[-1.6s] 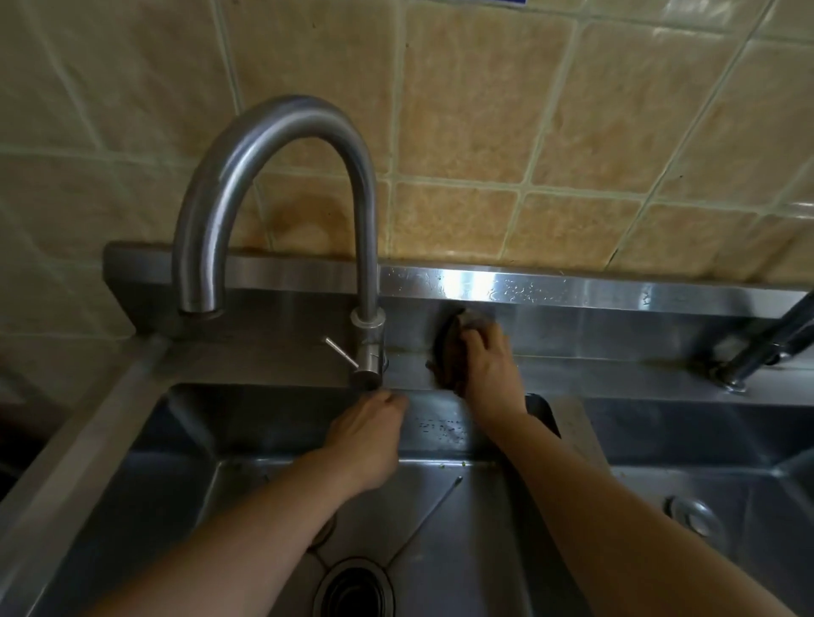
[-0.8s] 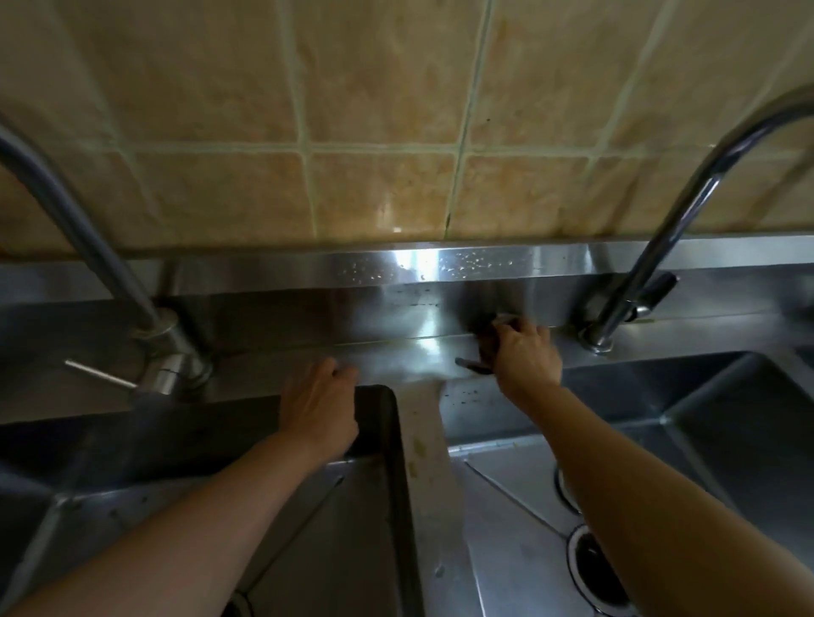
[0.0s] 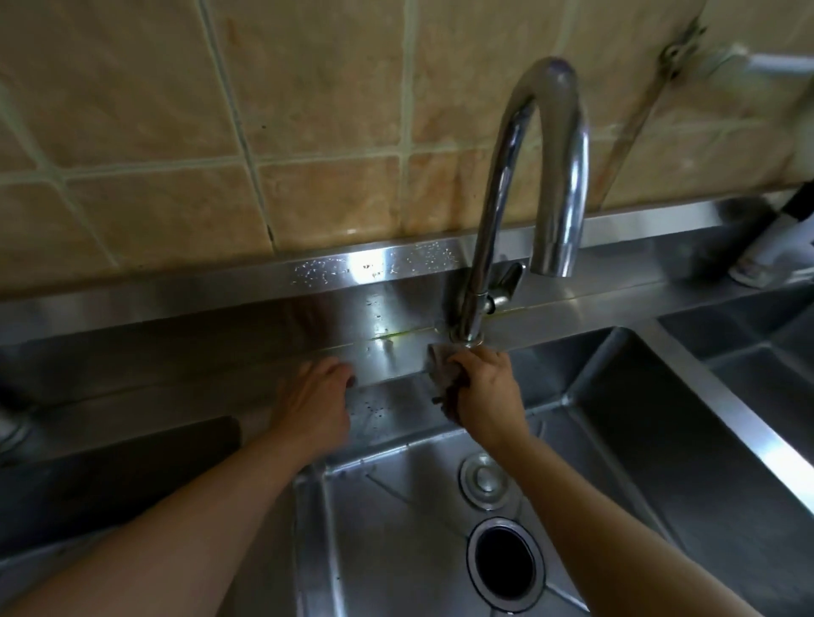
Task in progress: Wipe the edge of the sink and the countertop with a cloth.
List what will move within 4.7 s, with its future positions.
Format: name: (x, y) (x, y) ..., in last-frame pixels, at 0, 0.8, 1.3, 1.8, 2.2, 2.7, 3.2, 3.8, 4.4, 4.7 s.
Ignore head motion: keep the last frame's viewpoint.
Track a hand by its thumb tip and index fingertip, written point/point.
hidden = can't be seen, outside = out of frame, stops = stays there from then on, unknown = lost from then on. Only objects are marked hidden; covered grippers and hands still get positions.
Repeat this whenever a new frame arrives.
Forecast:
gray-brown cloth: (445, 375) (478, 385) (352, 406) (251, 454) outside outside outside (597, 589) (584, 574) (567, 570)
left hand: (336, 401)/(354, 362) (347, 404)/(365, 367) (229, 447)/(257, 402) (145, 564)/(176, 494) outside/(158, 579) outside outside (537, 584)/(623, 615) (542, 509)/(574, 531) (541, 515)/(564, 531)
right hand: (454, 388)/(448, 357) (483, 380)/(472, 351) (367, 413)/(353, 405) (264, 474)/(234, 440) outside outside outside (621, 598)/(596, 550) (597, 541)/(602, 533) (566, 524)/(561, 518)

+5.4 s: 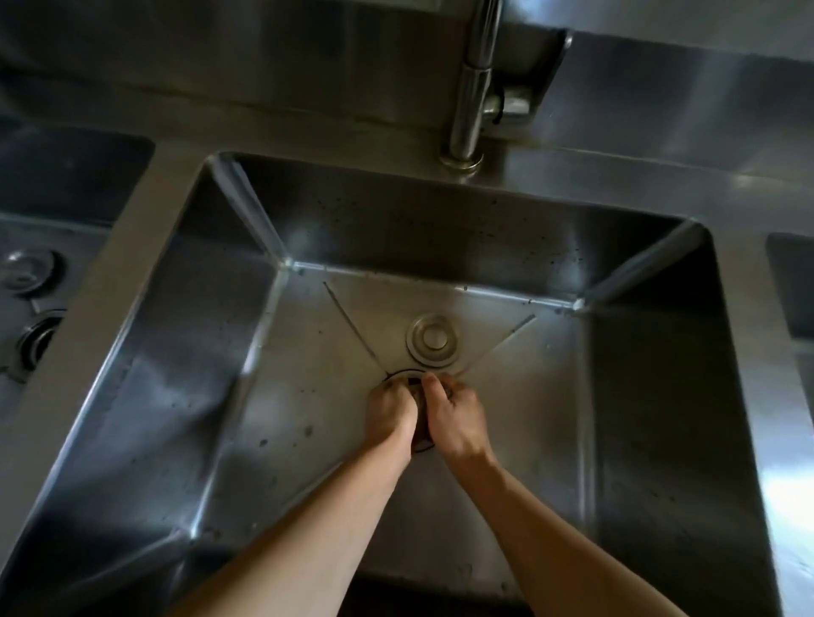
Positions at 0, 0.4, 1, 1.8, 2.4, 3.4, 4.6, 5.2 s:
gray-brown cloth: (420, 413) (418, 413) (404, 405) (419, 405) (428, 410) (393, 408) (418, 406) (419, 413)
left hand: (399, 385)/(418, 388) (388, 366)/(395, 384) (394, 374)/(405, 388) (390, 361)/(399, 373) (418, 357)/(418, 380) (392, 404)/(375, 421) (409, 358)/(400, 387) (415, 367)/(403, 388)
right hand: (427, 375)/(415, 396) (414, 385)/(407, 395) (428, 361)/(413, 381) (419, 367)/(412, 374) (414, 379)/(400, 397) (366, 404)/(388, 385) (408, 383)/(410, 399) (412, 396)/(415, 407)

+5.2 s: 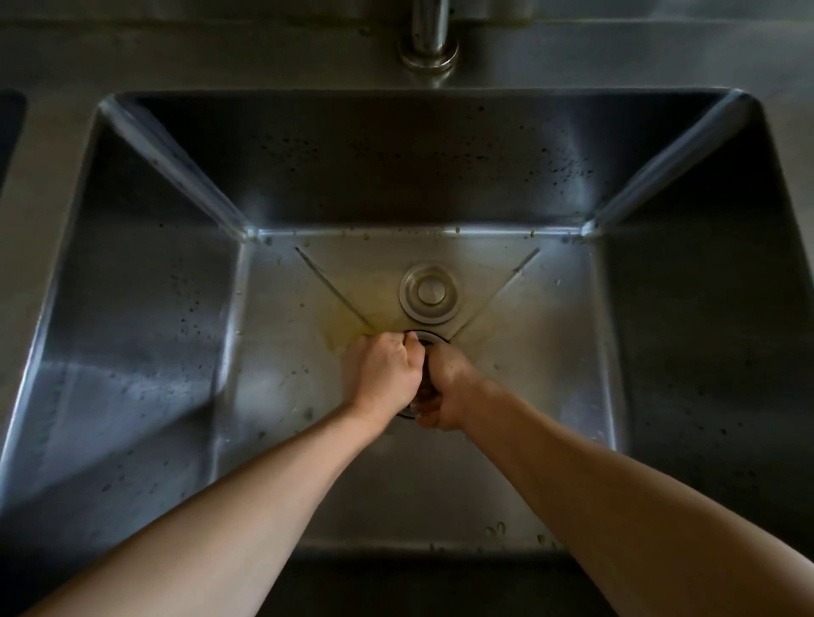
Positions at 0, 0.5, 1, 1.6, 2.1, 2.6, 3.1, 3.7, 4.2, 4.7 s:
gray-brown cloth: (426, 379) (416, 360) (397, 378) (417, 366) (343, 370) (363, 397) outside outside outside outside
left hand: (414, 330)/(404, 354) (367, 323)/(364, 349) (369, 355)/(380, 354) (418, 408)/(416, 344) (306, 354)/(315, 286) (333, 318)/(395, 321) unknown
right hand: (416, 361)/(420, 373) (441, 307)/(415, 320) (404, 363)/(414, 350) (443, 379)/(443, 330) (500, 331)/(553, 255) (459, 343)/(522, 216) outside outside outside outside

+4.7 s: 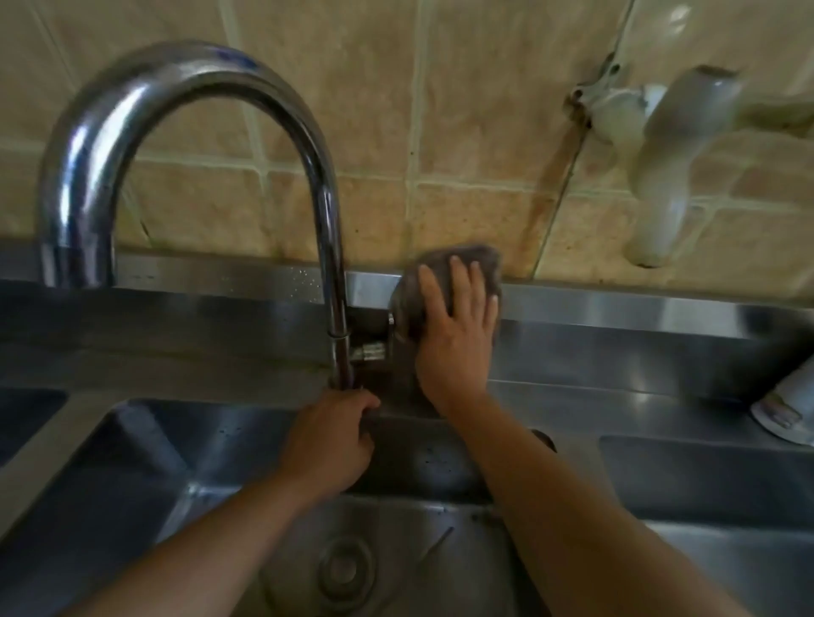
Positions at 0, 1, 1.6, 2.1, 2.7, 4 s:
gray-brown cloth: (443, 290) (458, 340) (437, 375) (439, 390) (443, 389) (565, 389)
left hand: (366, 430)/(383, 396) (325, 424)/(343, 395) (323, 422)/(339, 394) (333, 419)/(352, 392) (365, 418)/(384, 393) (461, 408)/(482, 381)
right hand: (410, 326)/(421, 266) (470, 346)/(473, 329) (451, 385)/(458, 364) (433, 398)/(430, 379) (445, 404)/(444, 374) (567, 398)/(574, 380)

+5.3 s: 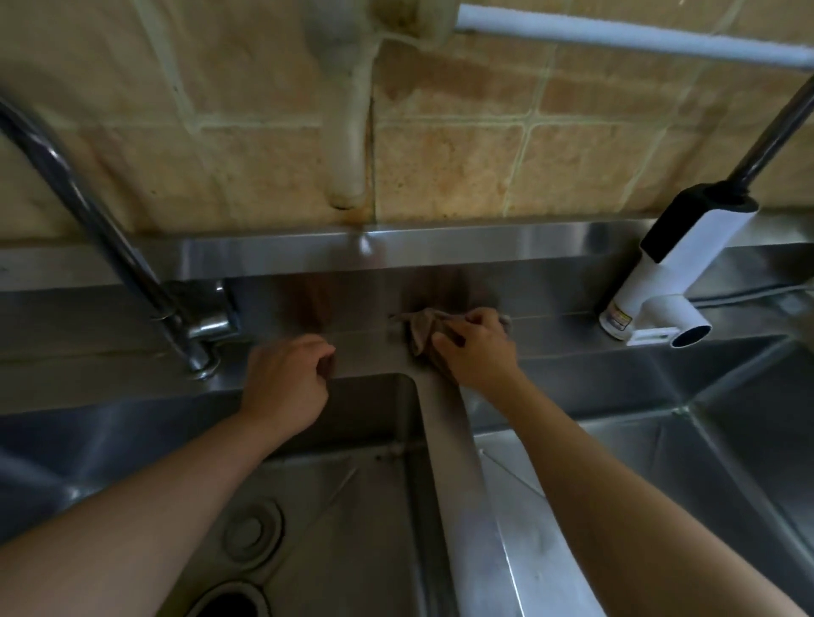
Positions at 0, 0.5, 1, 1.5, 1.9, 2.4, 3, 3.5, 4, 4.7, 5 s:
gray-brown cloth: (440, 333) (421, 411) (448, 575) outside outside outside outside outside outside outside outside
left hand: (312, 367)/(332, 343) (287, 409)/(300, 348) (377, 512)/(419, 445) outside/(500, 605) outside unknown
right hand: (435, 333)/(439, 326) (418, 443)/(418, 389) outside/(467, 526) outside outside outside outside unknown

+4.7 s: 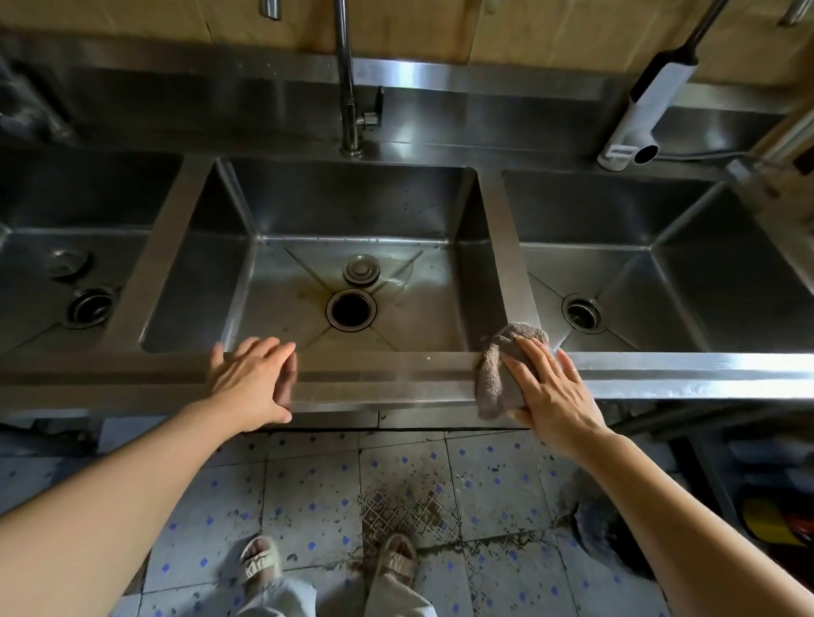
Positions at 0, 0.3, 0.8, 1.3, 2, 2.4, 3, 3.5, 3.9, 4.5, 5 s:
gray-brown cloth: (504, 369) (419, 371) (442, 373) (246, 373) (65, 371) (123, 293) (170, 190) (171, 184) (196, 145) (307, 141) (313, 141)
left hand: (298, 414)/(294, 335) (297, 417)/(295, 359) (200, 422)/(204, 334) (171, 426)/(178, 326) (57, 418)/(83, 341) (89, 322)/(96, 273) (164, 248)/(124, 205) (167, 230)/(134, 178) (187, 174)/(168, 138) (203, 162)/(207, 142) (211, 160)/(211, 145)
right hand: (504, 406)/(503, 350) (425, 410)/(413, 361) (445, 421)/(444, 358) (248, 415)/(242, 359) (47, 398)/(72, 340) (108, 325)/(117, 274) (160, 209)/(163, 175) (165, 194)/(170, 168) (193, 151)/(190, 136) (298, 153)/(308, 141) (304, 151)/(324, 140)

